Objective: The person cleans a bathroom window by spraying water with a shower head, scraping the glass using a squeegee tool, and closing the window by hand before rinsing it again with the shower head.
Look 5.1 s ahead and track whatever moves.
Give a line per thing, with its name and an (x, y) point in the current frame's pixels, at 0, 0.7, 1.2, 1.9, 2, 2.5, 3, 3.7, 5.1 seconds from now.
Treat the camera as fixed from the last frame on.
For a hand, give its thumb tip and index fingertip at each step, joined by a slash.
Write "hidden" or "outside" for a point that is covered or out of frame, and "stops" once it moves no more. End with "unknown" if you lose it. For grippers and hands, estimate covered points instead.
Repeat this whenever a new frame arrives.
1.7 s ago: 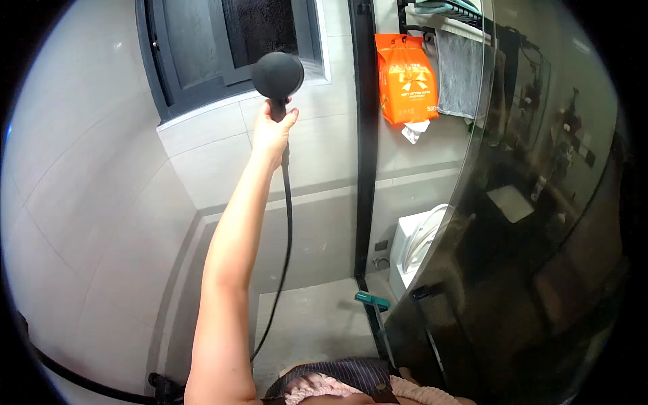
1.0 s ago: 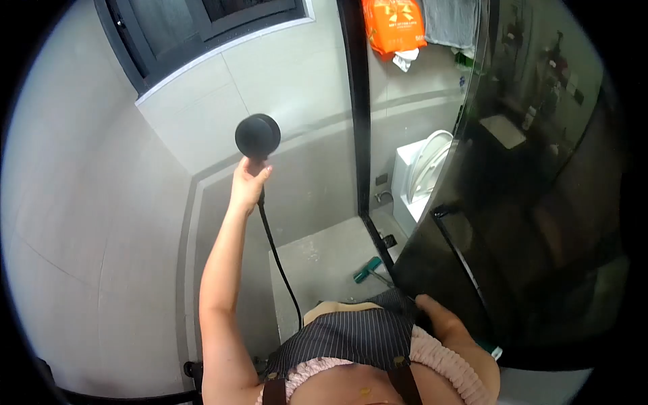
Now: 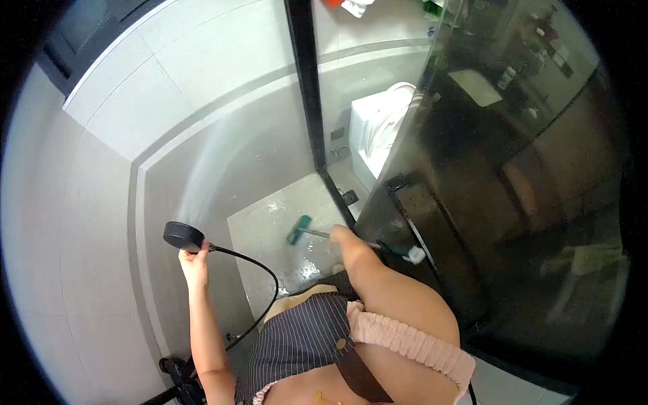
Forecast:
black handheld shower head: (186, 238) (190, 232) (193, 206) (183, 251) (189, 240) (199, 220) (228, 209) (154, 156) hidden
long-handled teal squeegee: (344, 239) (330, 250) (327, 243) (330, 218) (327, 227) (327, 227) (327, 227) (327, 227) (257, 213)
left hand: (207, 241)/(201, 241) (207, 236)/(202, 233) (209, 215)/(207, 212) (200, 255)/(196, 254) (205, 249)/(200, 245) (223, 237)/(202, 222) (237, 222)/(228, 212) (161, 173)/(153, 165) unknown
right hand: (334, 240)/(336, 240) (350, 275)/(354, 275) (360, 256)/(361, 251) (357, 189)/(360, 179) (303, 208)/(307, 190) (197, 242)/(197, 216) (223, 237)/(222, 214) (262, 210)/(266, 179) (391, 319)/(397, 303)

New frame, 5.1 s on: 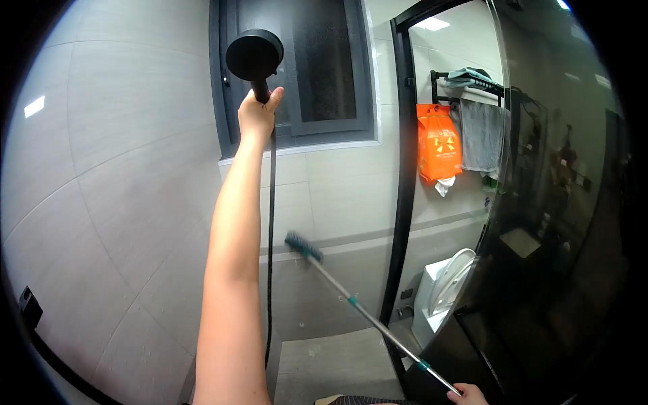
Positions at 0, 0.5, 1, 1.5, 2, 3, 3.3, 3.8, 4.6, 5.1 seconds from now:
black handheld shower head: (256, 63) (265, 67) (286, 72) (310, 3) (299, 3) (273, 54) (252, 59) (235, 43) (206, 47) (197, 53)
long-handled teal squeegee: (367, 314) (417, 183) (368, 180) (370, 83) (353, 146) (357, 138) (318, 140) (281, 105) (289, 205) (267, 105)
gray-framed sliding window pane: (324, 59) (324, 59) (324, 59) (324, 59) (324, 59) (324, 59) (286, 81) (252, 78) stops
left hand: (283, 89)/(271, 99) (288, 97)/(276, 110) (302, 102)/(289, 108) (321, 25)/(311, 33) (313, 23)/(301, 25) (287, 80)/(278, 86) (266, 85)/(258, 91) (246, 71)/(237, 77) (221, 67)/(214, 73) (209, 79)/(201, 85)
right hand: (449, 392)/(453, 384) (434, 319)/(425, 323) (385, 278)/(390, 266) (377, 112)/(377, 105) (372, 240)/(376, 230) (376, 215)/(381, 207) (348, 213)/(353, 208) (297, 175)/(303, 175) (313, 296)/(320, 296) (274, 154)/(280, 157)

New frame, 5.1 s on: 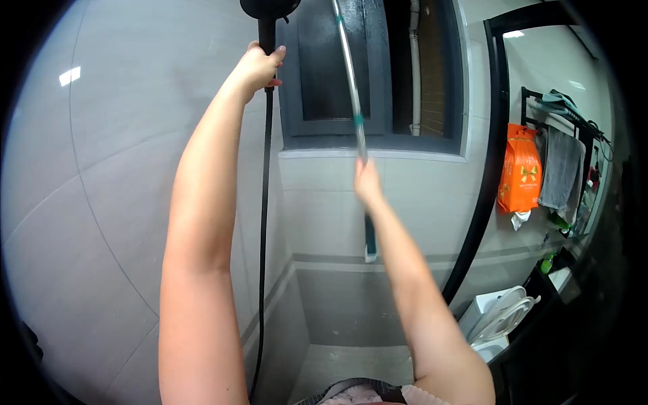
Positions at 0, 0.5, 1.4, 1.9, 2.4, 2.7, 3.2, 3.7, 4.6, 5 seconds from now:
black handheld shower head: (268, 12) (267, 39) outside (249, 50) (258, 75) (263, 94) (269, 76) (265, 22) outside outside
long-handled teal squeegee: (354, 96) (369, 175) (348, 53) (366, 194) (353, 166) (365, 177) (343, 220) (349, 75) (360, 79) (353, 103)
left hand: (286, 47)/(271, 56) (291, 66)/(277, 73) (282, 10)/(268, 18) (275, 85)/(262, 94) (273, 119)/(259, 124) (275, 140)/(265, 143) (284, 126)/(274, 128) (285, 69)/(264, 75) (284, 33)/(268, 32) (265, 30)/(253, 34)
right hand: (358, 159)/(363, 163) (378, 275)/(384, 278) (349, 94)/(355, 110) (375, 296)/(382, 302) (353, 249)/(360, 256) (369, 266)/(376, 271) (341, 318)/(346, 323) (353, 113)/(354, 124) (365, 146)/(369, 156) (362, 193)/(365, 200)

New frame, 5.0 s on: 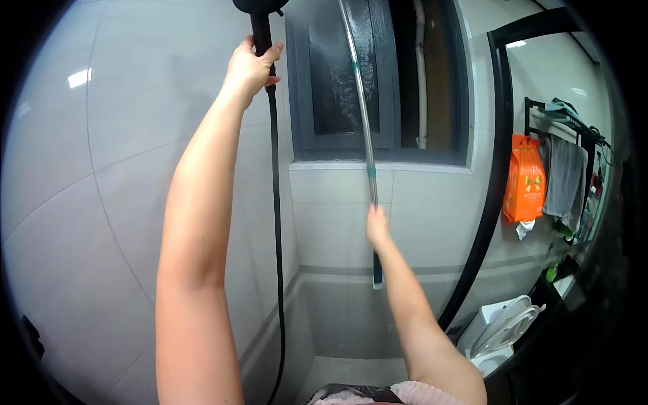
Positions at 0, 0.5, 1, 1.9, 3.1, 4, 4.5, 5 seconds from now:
black handheld shower head: (260, 10) (253, 13) outside (257, 24) (267, 71) (305, 171) (325, 221) (352, 106)
long-handled teal squeegee: (363, 116) (358, 205) (350, 67) (350, 170) (401, 304) (421, 353) (445, 330) (494, 305)
left hand: (284, 43)/(271, 46) (272, 55)/(260, 59) (273, 36)/(260, 41) (271, 73)/(259, 77) (284, 111)/(274, 112) (318, 196)/(306, 193) (338, 205)/(327, 205) (367, 140)/(352, 141)
right hand: (371, 205)/(375, 212) (360, 306)/(366, 310) (352, 107)/(357, 122) (355, 262)/(359, 269) outside (448, 357)/(456, 352) (456, 319)/(456, 313) (491, 289)/(493, 287)

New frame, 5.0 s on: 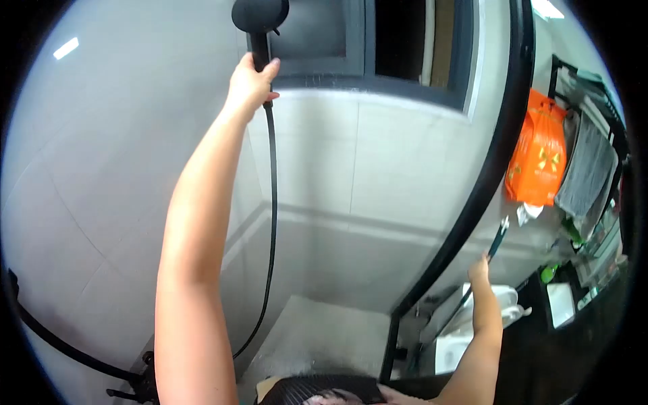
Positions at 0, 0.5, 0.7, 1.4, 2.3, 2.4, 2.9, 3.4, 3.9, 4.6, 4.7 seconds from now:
black handheld shower head: (259, 22) outside outside outside outside outside outside (187, 106) (227, 114) (313, 100) (346, 116)
long-handled teal squeegee: (467, 296) (456, 300) (460, 294) (475, 305) (458, 286) (457, 288) (457, 296) (473, 311) hidden hidden hidden
left hand: (279, 60)/(268, 63) outside outside outside outside outside (230, 13)/(217, 23) (211, 136)/(206, 139) (243, 145)/(238, 147) (319, 135)/(315, 135) (347, 151)/(343, 149)
right hand: (471, 272)/(475, 270) (457, 285)/(459, 281) (464, 270)/(467, 261) (496, 268)/(510, 276) (458, 275)/(469, 267) (457, 279)/(466, 273) (464, 273)/(471, 271) (423, 259)/(429, 252) (333, 126)/(339, 118) (327, 154)/(335, 150) (348, 153)/(360, 148)

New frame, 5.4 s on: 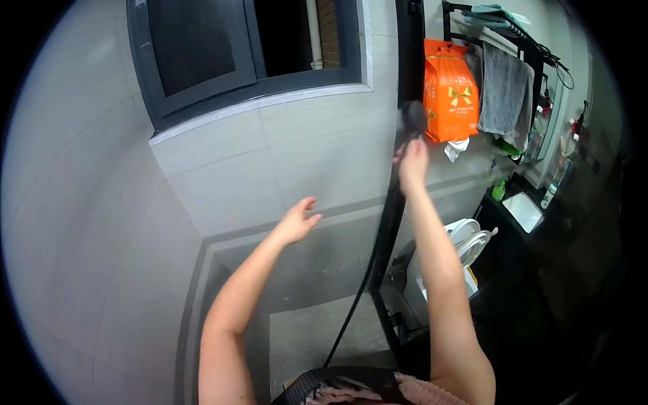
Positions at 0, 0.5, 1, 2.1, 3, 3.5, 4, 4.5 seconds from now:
black handheld shower head: (412, 124) (412, 67) (331, 74) (227, 1) outside outside (235, 80) (351, 241)
left hand: (319, 216)/(313, 199) (187, 270)/(181, 252) (120, 375)/(108, 361) outside outside outside (142, 349)/(128, 326) (154, 104)/(144, 99)
right hand: (414, 140)/(407, 140) (416, 79)/(407, 82) (338, 86)/(330, 92) (215, 20)/(217, 19) outside outside (231, 99)/(236, 98) (347, 255)/(347, 247)

